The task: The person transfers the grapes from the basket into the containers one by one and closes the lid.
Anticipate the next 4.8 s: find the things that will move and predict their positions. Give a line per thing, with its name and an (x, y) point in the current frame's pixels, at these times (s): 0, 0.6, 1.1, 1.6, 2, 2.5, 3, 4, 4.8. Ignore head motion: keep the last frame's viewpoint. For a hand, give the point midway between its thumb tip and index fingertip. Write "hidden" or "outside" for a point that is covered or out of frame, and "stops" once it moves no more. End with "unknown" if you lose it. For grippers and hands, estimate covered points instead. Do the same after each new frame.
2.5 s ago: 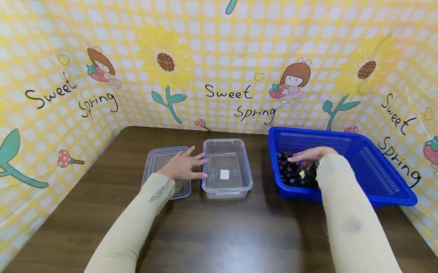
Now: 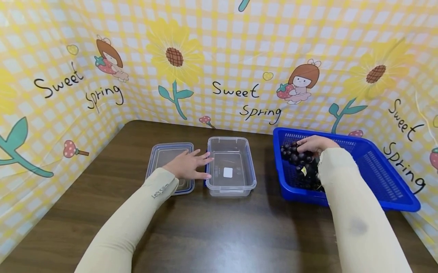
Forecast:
bunch of dark grapes: hidden hidden (288, 143) (261, 139) (237, 146) (226, 156) (222, 166) (220, 168) (227, 169)

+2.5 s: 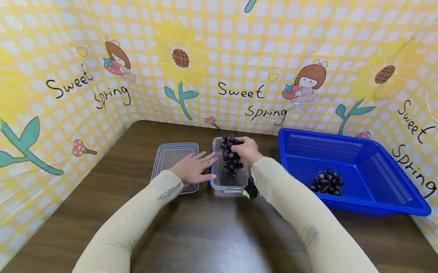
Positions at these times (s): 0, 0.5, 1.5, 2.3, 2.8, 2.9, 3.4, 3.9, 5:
bunch of dark grapes: (231, 156) (226, 167) (225, 168) (232, 169) stops
right hand: (226, 145) (222, 156) (218, 160) (243, 146) (290, 145) (301, 145) (337, 149) (333, 147) (316, 158)

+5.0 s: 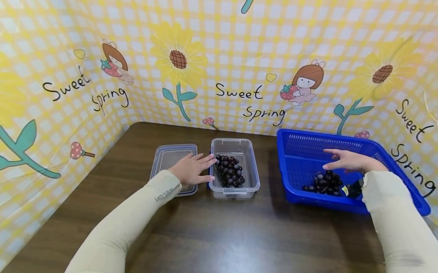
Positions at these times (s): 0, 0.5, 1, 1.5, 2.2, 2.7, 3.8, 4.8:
bunch of dark grapes: (324, 184) (324, 184) (324, 184) (319, 183) (315, 173) (315, 161) (299, 135) (262, 149)
right hand: (314, 159) (315, 171) (311, 179) (312, 181) (313, 166) (313, 152) (302, 126) (261, 139)

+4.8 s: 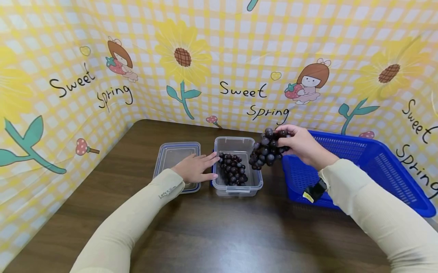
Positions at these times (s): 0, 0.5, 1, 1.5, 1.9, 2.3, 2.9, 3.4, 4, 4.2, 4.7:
bunch of dark grapes: (268, 148) (254, 166) (245, 162) (240, 158) (242, 160) (246, 159) (250, 162) stops
right hand: (265, 138) (251, 156) (244, 154) (233, 145) (234, 143) (236, 139) (242, 139) (223, 147) (189, 174) (190, 180) (192, 184)

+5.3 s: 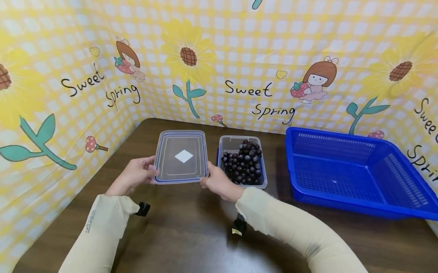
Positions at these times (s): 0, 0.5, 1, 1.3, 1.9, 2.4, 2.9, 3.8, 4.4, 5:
clear lid with blue rim: (182, 156) (217, 142) (243, 143) (249, 146) (260, 134) (254, 122) (246, 136) (243, 150) (242, 153) (242, 155)
left hand: (154, 164) (189, 151) (213, 149) (215, 148) (216, 135) (215, 127) (215, 133) (214, 151) (216, 150) (218, 152)
right hand: (194, 173) (232, 155) (259, 156) (262, 145) (273, 133) (273, 122) (261, 130) (254, 148) (254, 151) (254, 154)

